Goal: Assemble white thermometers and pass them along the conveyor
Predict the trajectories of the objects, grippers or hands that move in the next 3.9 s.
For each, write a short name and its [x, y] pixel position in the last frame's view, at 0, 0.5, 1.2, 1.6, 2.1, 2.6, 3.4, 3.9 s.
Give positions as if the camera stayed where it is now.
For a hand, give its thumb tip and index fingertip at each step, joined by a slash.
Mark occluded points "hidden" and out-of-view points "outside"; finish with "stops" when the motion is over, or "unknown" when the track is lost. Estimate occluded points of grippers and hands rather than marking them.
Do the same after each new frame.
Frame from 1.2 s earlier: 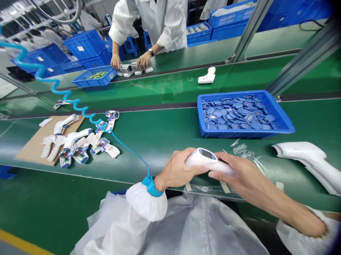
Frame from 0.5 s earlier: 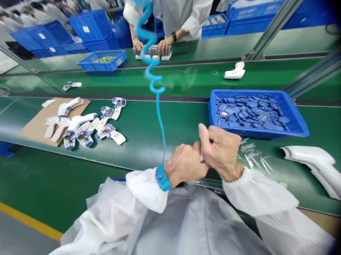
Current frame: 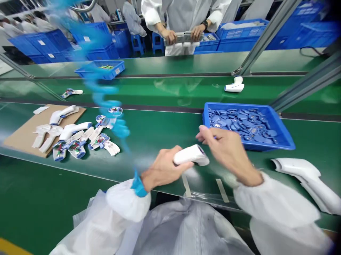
white thermometer: [189, 155] [181, 139] [199, 167] [196, 143] [192, 152] [181, 153] [145, 87] [145, 87]
thermometer half shell with circuit board: [72, 93] [72, 93] [72, 93] [72, 93] [72, 93] [72, 93] [116, 87] [132, 86]
left hand: [190, 163]/[182, 160] [183, 143]/[182, 139] [211, 139]/[208, 150] [207, 146]/[206, 139] [190, 140]/[185, 148] [176, 132]/[172, 146] unknown
right hand: [203, 126]/[201, 138] [221, 119]/[215, 119] [222, 133]/[214, 132] [213, 140]/[208, 131] [201, 152]/[198, 150] [184, 154]/[186, 167] unknown

